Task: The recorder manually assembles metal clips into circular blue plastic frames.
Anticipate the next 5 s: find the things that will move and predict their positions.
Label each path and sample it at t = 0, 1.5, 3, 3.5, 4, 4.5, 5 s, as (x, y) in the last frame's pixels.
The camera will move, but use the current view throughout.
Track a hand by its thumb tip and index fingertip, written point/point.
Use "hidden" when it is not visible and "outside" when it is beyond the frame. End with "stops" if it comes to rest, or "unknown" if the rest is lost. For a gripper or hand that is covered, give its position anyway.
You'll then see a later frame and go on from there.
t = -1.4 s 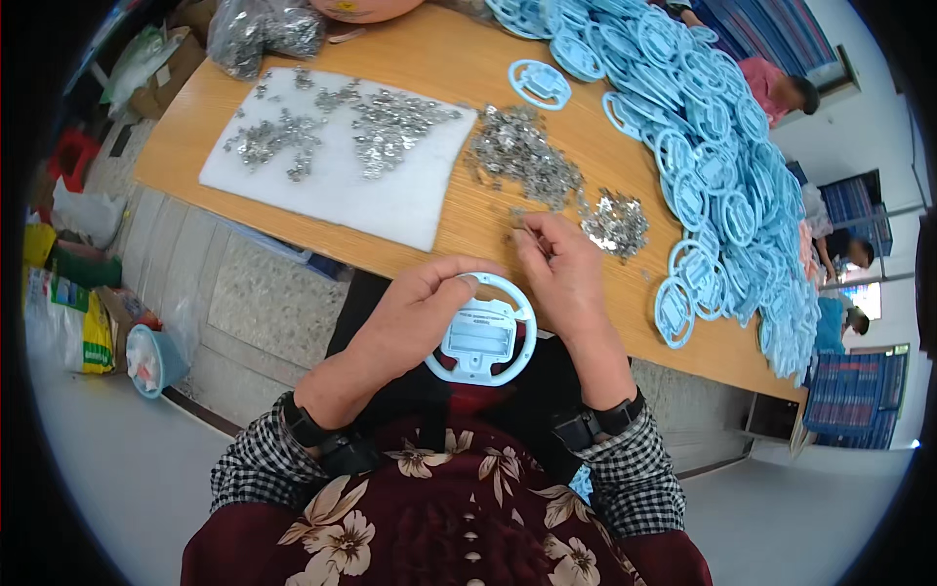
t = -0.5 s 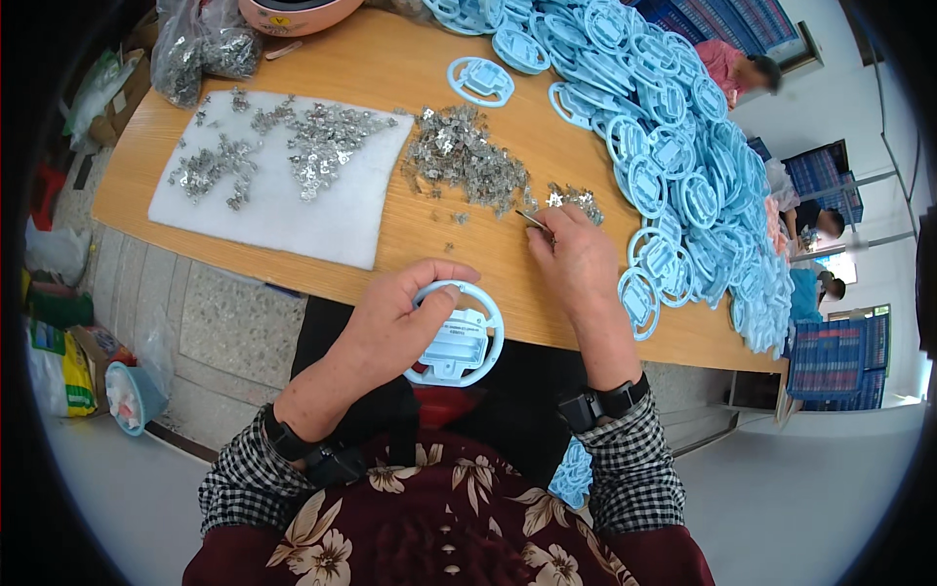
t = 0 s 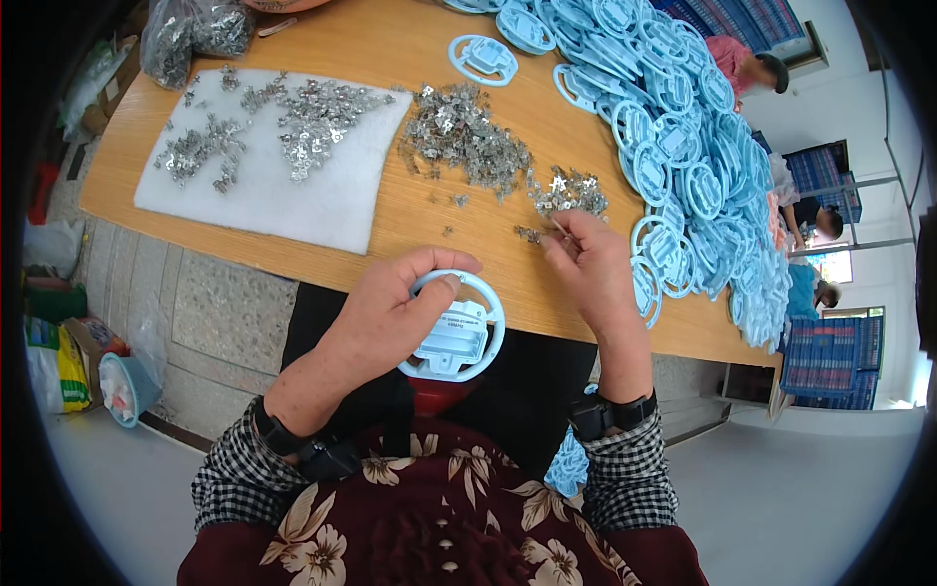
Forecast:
circular blue plastic frame: (451, 325) (460, 387) (498, 321) (492, 310) (495, 310) (495, 308) (505, 303)
small thin screwdriver: (564, 234) (556, 305) (597, 326) (548, 300) (539, 288) (531, 325) (579, 308)
small metal clip: (529, 234) (510, 306) (551, 327) (526, 292) hidden hidden hidden
left hand: (450, 287)/(471, 277) (498, 302)/(501, 330) (511, 325)/(504, 284) (503, 302)/(493, 268) (509, 304)/(502, 271) (509, 300)/(499, 270) (512, 297)/(507, 262)
right hand: (550, 241)/(556, 224) (518, 306)/(520, 296) (557, 329)/(560, 326) (534, 304)/(541, 294) (537, 299)/(544, 294) (539, 328)/(533, 296) (560, 304)/(560, 284)

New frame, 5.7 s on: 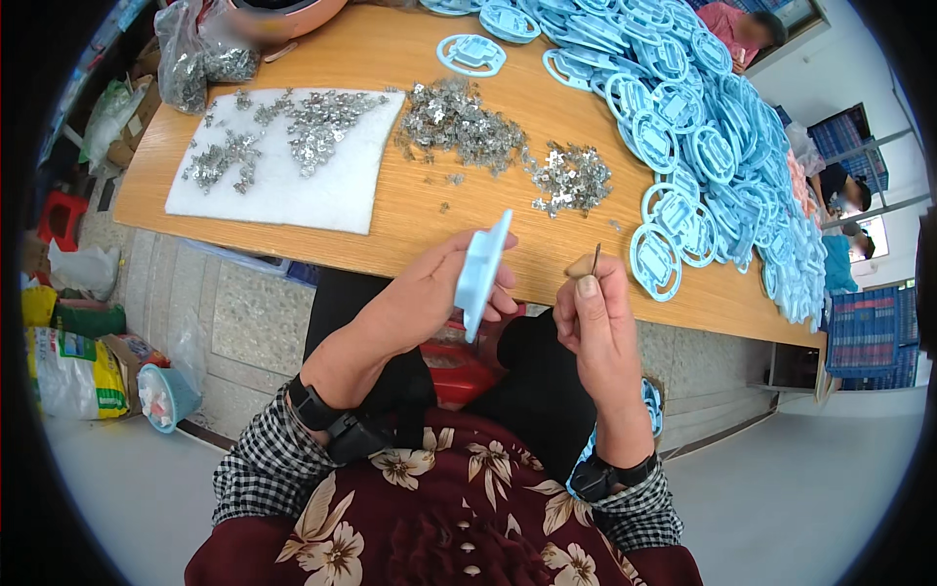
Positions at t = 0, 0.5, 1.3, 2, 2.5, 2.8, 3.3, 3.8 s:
circular blue plastic frame: (482, 274) (476, 277) (552, 304) (449, 305) (462, 332) (454, 317) (433, 253) (462, 294)
small thin screwdriver: (596, 261) (517, 282) (632, 312) (473, 173) (522, 199) (524, 194) (515, 187) (548, 207)
small metal clip: hidden hidden hidden hidden (497, 199) (497, 199) (476, 183) (513, 221)
left hand: (475, 247)/(503, 240) (490, 261)/(518, 245) (509, 297)/(523, 251) (453, 269)/(465, 267) (470, 275)/(483, 290) (463, 244)/(470, 253) (462, 179)/(449, 182) (496, 225)/(488, 235)
right hand: (585, 278)/(571, 258) (522, 293)/(516, 262) (592, 333)/(587, 319) (477, 188)/(479, 169) (517, 207)/(520, 189) (508, 205)/(517, 197) (507, 203)/(515, 189) (523, 229)/(521, 233)

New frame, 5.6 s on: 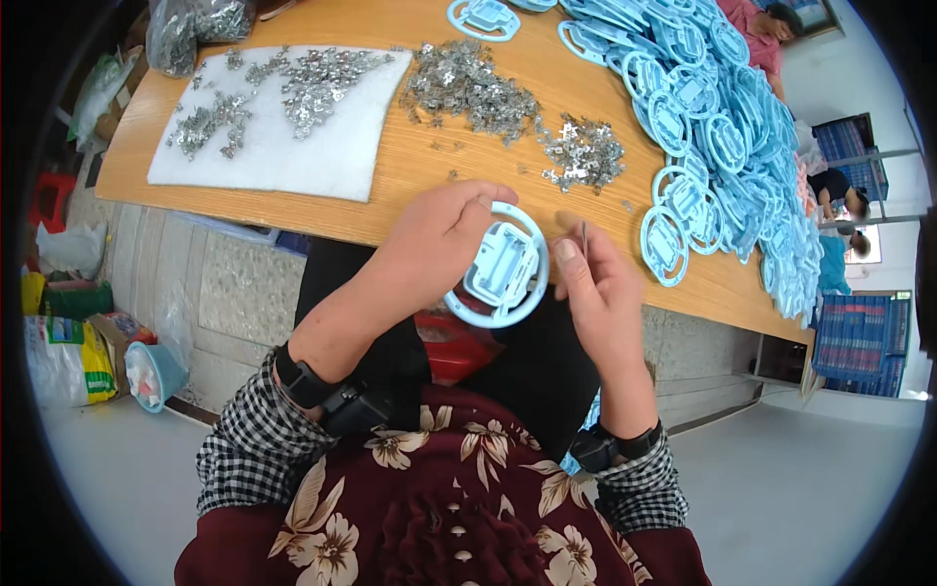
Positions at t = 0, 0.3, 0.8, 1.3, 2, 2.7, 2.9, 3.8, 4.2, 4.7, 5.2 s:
circular blue plastic frame: (496, 265) (503, 298) (477, 281) (479, 280) (418, 275) (391, 288) (386, 272) (464, 262) (465, 263) stops
small thin screwdriver: (584, 240) (588, 256) (595, 249) (602, 243) (531, 157) (349, 96) (379, 89) (538, 221) (521, 214) (498, 225) (525, 231)
small metal clip: hidden hidden hidden hidden hidden hidden (364, 114) (500, 237) hidden hidden hidden
left hand: (490, 202)/(505, 206) (503, 272)/(524, 232) (491, 246)/(525, 263) (485, 252)/(520, 265) (396, 223)/(423, 223) (376, 239)/(401, 243) (355, 220)/(389, 220) (447, 202)/(468, 198) stops
right hand: (553, 256)/(552, 243) (551, 263)/(535, 273) (537, 273)/(535, 246) (553, 260)/(530, 246) (491, 165)/(496, 156) (348, 113)/(352, 103) (373, 120)/(388, 117) (505, 242)/(515, 242) (500, 237)/(513, 232) (493, 239)/(498, 225) (527, 250)/(524, 232)

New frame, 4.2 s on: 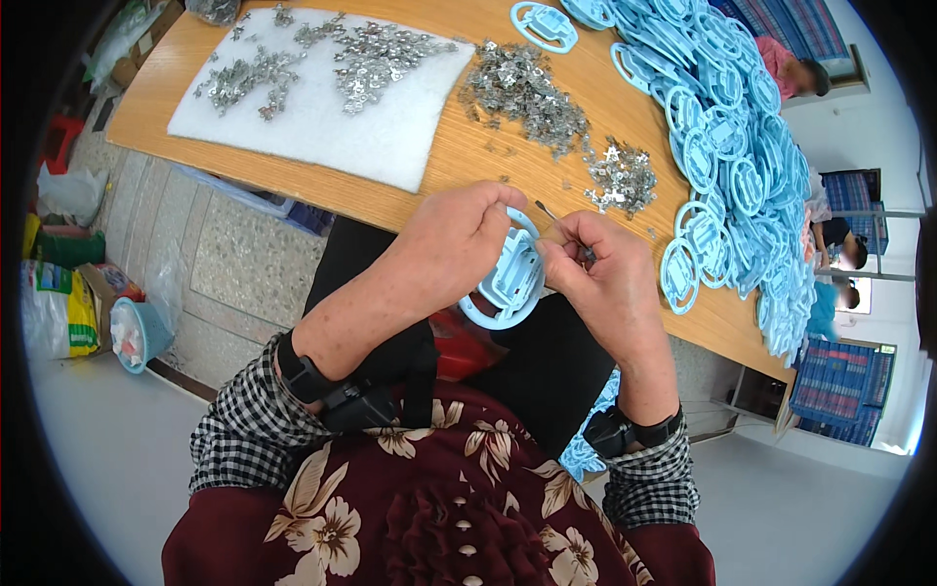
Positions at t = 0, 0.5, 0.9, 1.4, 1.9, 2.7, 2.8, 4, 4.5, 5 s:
circular blue plastic frame: (502, 270) (504, 270) (509, 268) (506, 269) (501, 267) (522, 303) (514, 293) (518, 321) (607, 370) (607, 430)
small thin screwdriver: (567, 231) (543, 239) (567, 248) hidden hidden (614, 275) (612, 275) (596, 296) hidden hidden
left hand: (495, 207)/(507, 204) (503, 208)/(510, 203) (502, 202)/(508, 205) (501, 204)/(507, 205) (497, 201)/(506, 204) (526, 273)/(546, 263) (525, 268)/(544, 265) (539, 309)/(570, 318) (579, 364)/(576, 376) (545, 354)/(554, 361)
right hand: (544, 251)/(555, 248) (537, 251)/(544, 238) (566, 266)/(565, 249) (567, 280)/(554, 249) (568, 268)/(556, 238) (600, 292)/(582, 273) (597, 289)/(582, 265) (566, 326)/(547, 305) (648, 375)/(639, 366) (612, 448)/(603, 454)

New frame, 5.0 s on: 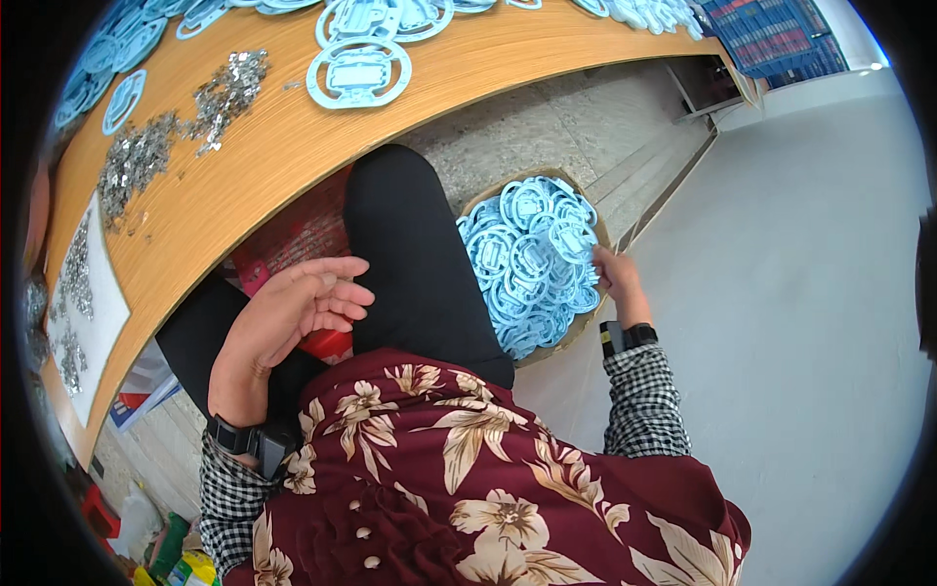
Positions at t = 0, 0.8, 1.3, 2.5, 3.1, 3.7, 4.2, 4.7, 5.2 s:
circular blue plastic frame: (359, 75) (356, 74) (252, 221) (205, 357) (226, 346) (250, 310) (283, 238) (302, 215) (292, 185)
small thin screwdriver: hidden hidden (366, 162) hidden (190, 270) (323, 170) (372, 123) (377, 122) (381, 122)
small metal clip: hidden hidden hidden hidden hidden (286, 231) (327, 181) (339, 179) (345, 181)
left hand: (326, 280)/(360, 268) (308, 298)/(336, 285) (204, 228)/(226, 194) (185, 301)/(202, 280) (199, 283)/(227, 287) (262, 252)/(268, 253) (250, 179)/(277, 178) (273, 169)/(300, 152) (247, 164)/(256, 142)
right hand: (592, 249)/(591, 261) (396, 106)/(383, 76) (310, 217)/(307, 206) (203, 201)/(207, 182) (191, 288)/(177, 276) (304, 225)/(304, 218) (338, 177)/(334, 169) (349, 178)/(340, 179) (350, 181)/(344, 175)

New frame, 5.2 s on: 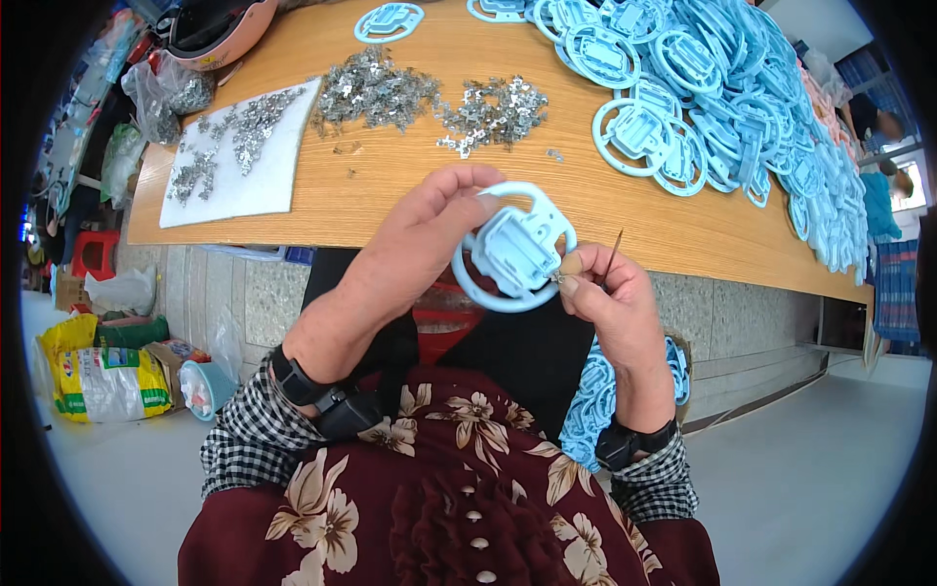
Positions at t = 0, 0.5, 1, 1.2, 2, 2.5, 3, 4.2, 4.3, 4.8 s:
circular blue plastic frame: (514, 248) (492, 261) (479, 239) (481, 243) (482, 246) (472, 253) (473, 251) (481, 246) (480, 246) (469, 245)
small thin screwdriver: (612, 256) (596, 257) (560, 228) (544, 226) (550, 248) (543, 234) (563, 218) (528, 291) (547, 282) (573, 225)
small metal clip: (555, 278) (542, 275) (518, 232) (514, 230) (520, 231) (508, 212) (514, 220) hidden hidden hidden
left hand: (493, 205)/(505, 185) (503, 263)/(511, 210) (478, 221)/(489, 193) (481, 226)/(494, 196) (482, 223)/(496, 205) (490, 217)/(496, 219) (492, 212)/(499, 220) (482, 208)/(491, 188) (480, 209)/(489, 185) (453, 211)/(477, 178)
right hand: (559, 283)/(557, 273) (548, 282)/(544, 269) (527, 240)/(531, 212) (523, 236)/(530, 216) (535, 251)/(536, 226) (516, 225)/(528, 216) (523, 229)/(527, 229) (528, 270)/(519, 240) (534, 259)/(536, 233) (522, 222)/(503, 224)

